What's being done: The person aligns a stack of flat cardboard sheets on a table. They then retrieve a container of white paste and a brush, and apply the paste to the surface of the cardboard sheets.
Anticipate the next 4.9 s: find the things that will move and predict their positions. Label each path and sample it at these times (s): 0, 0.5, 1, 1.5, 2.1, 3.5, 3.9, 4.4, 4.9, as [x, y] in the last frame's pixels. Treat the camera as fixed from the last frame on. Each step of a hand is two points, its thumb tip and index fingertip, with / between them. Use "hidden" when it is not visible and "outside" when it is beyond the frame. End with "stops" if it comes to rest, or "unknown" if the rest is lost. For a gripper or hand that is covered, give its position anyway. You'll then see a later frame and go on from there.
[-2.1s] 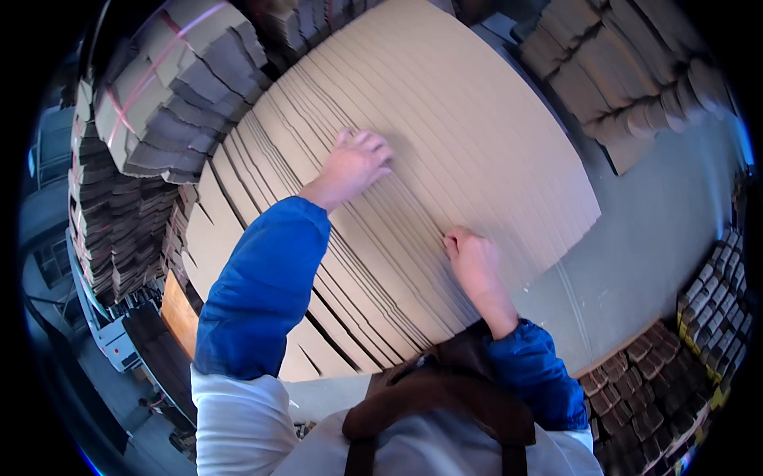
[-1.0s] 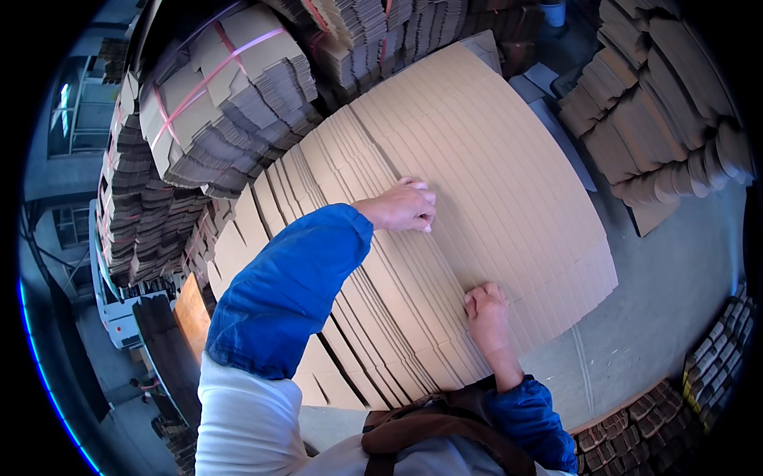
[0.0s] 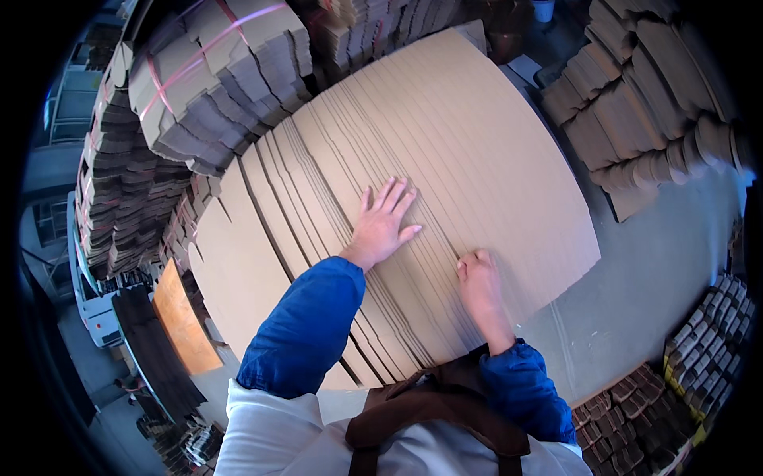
stack of flat brown cardboard sheets: [408, 212] [418, 216] [417, 215] [405, 207] [405, 205] [415, 210] [417, 212] [336, 224] [324, 229]
left hand: [418, 229]/[413, 190] [414, 228]/[410, 190] [415, 227]/[411, 191] [429, 246]/[436, 227] [426, 248]/[432, 230] [419, 251]/[426, 233] [423, 247]/[432, 227] [446, 270]/[443, 252] [426, 392]/[416, 388]
right hand: [460, 266]/[463, 266] [490, 245]/[500, 223] [450, 243]/[460, 211] [455, 246]/[464, 212] unknown

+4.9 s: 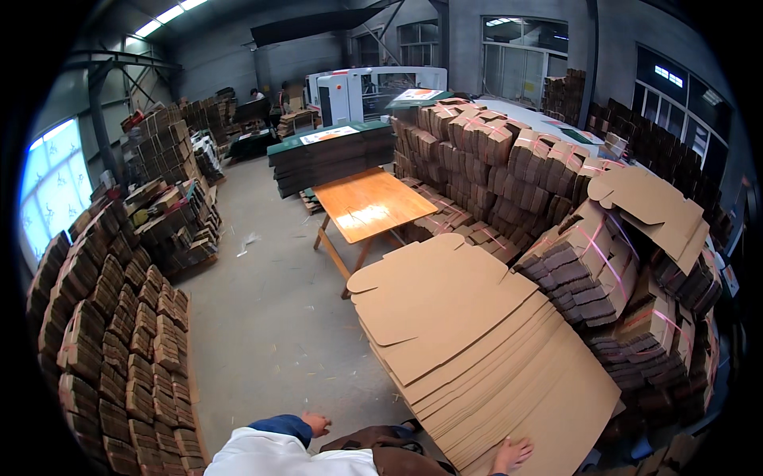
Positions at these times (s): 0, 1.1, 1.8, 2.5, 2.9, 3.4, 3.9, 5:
stack of flat brown cardboard sheets: [489, 351] [489, 351] [494, 385] [499, 392] [502, 391] [503, 393] [504, 394] [492, 410]
left hand: [329, 435]/[328, 425] [382, 400]/[378, 396] [480, 412]/[500, 409] [502, 411]/[515, 409] stops
right hand: [507, 438]/[527, 440] [504, 440]/[525, 443] [490, 442]/[512, 445] [505, 420]/[524, 419] unknown

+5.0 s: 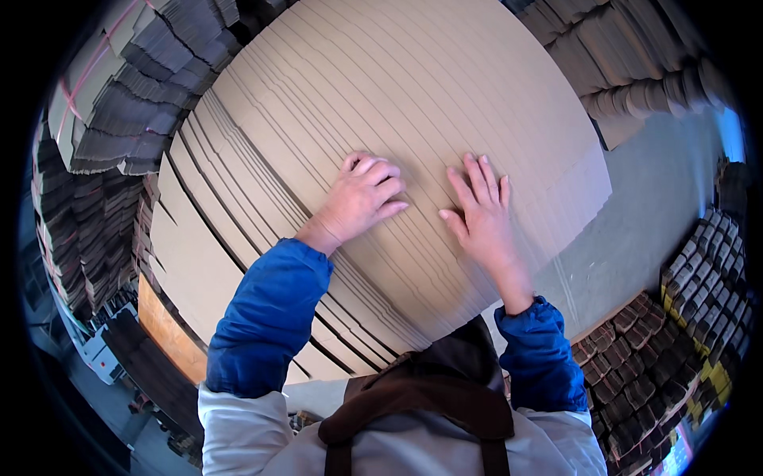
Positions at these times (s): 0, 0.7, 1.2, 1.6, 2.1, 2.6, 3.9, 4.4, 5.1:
stack of flat brown cardboard sheets: [391, 173] [382, 164] [374, 156] [373, 156] [385, 164] [354, 156] [360, 160] [376, 166] [347, 165]
left hand: [402, 206]/[398, 190] [404, 208]/[399, 191] [406, 211]/[402, 192] [406, 212]/[401, 193] [402, 212]/[401, 190] [402, 206]/[390, 188] [398, 208]/[386, 193] [395, 205]/[386, 186] [391, 220]/[381, 204]

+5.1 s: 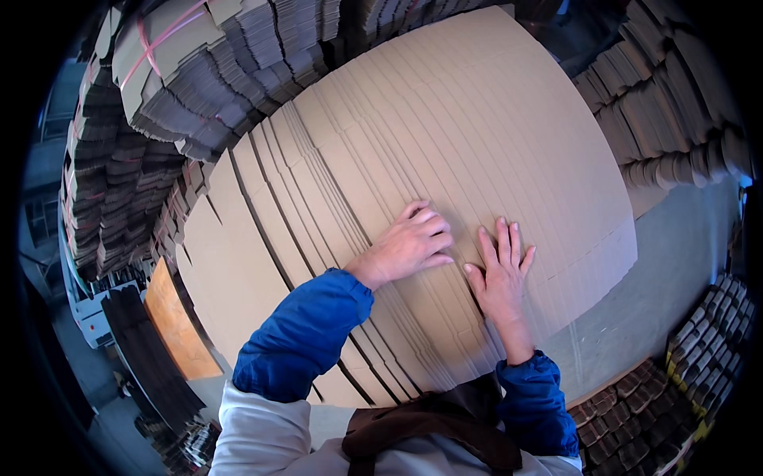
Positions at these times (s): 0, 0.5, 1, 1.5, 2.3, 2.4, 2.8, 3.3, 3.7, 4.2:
stack of flat brown cardboard sheets: [415, 205] [419, 206] [430, 216] [428, 217] [423, 214] [420, 213] [405, 211] [409, 210] [409, 209] [419, 224]
left hand: [449, 262]/[444, 246] [446, 265]/[442, 249] [443, 262]/[439, 247] [441, 263]/[439, 247] [427, 267]/[428, 243] [428, 270]/[428, 243] [435, 270]/[435, 245] [431, 273]/[432, 246] [429, 275]/[429, 249] [424, 274]/[426, 248]

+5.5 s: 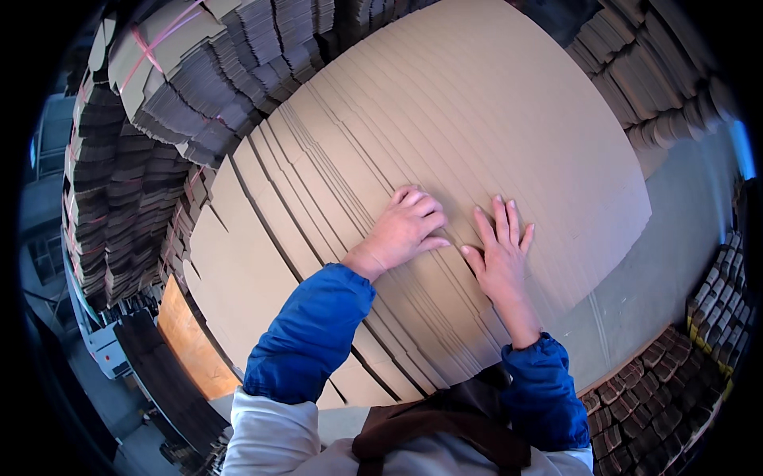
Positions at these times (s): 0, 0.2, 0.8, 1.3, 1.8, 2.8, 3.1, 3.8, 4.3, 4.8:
stack of flat brown cardboard sheets: [424, 196] [420, 193] [419, 192] [430, 199] [437, 208] [418, 199] [418, 198] [412, 216] [435, 227] [429, 209]
left hand: [444, 245]/[440, 226] [442, 247]/[438, 228] [441, 250]/[436, 231] [440, 251]/[435, 230] [439, 247]/[436, 227] [409, 227]/[403, 224] [410, 226]/[405, 222] [407, 239]/[396, 191] [404, 234]/[396, 186] [403, 238]/[398, 195]

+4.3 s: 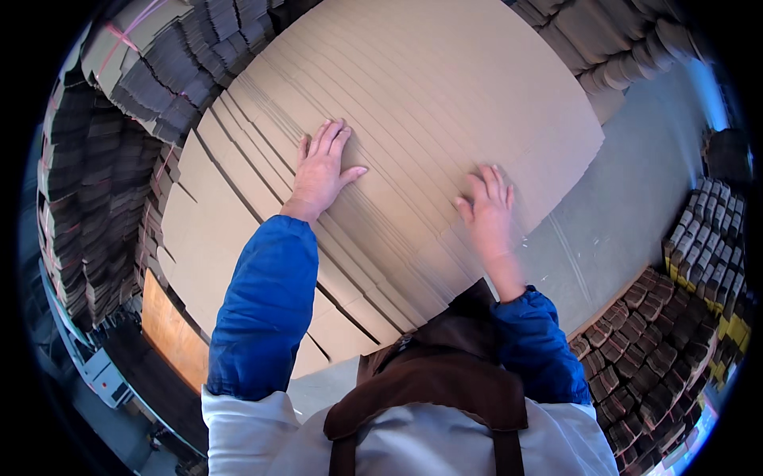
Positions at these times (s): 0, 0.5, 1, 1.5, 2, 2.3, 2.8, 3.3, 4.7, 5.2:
stack of flat brown cardboard sheets: [387, 161] [380, 145] [351, 147] [353, 144] [356, 142] [360, 145] [380, 166] [382, 174] [367, 168] [366, 170]
left hand: [360, 172]/[347, 129] [359, 175]/[349, 135] [370, 179]/[361, 154] [368, 183]/[361, 157] [365, 186]/[359, 159] [364, 185]/[358, 158] [363, 187]/[359, 162] [391, 221]/[390, 200] [385, 211]/[387, 190] [343, 196]/[343, 185]
right hand: [459, 201]/[467, 178] [395, 189]/[398, 152] [404, 192]/[407, 153] [403, 192]/[407, 155] unknown

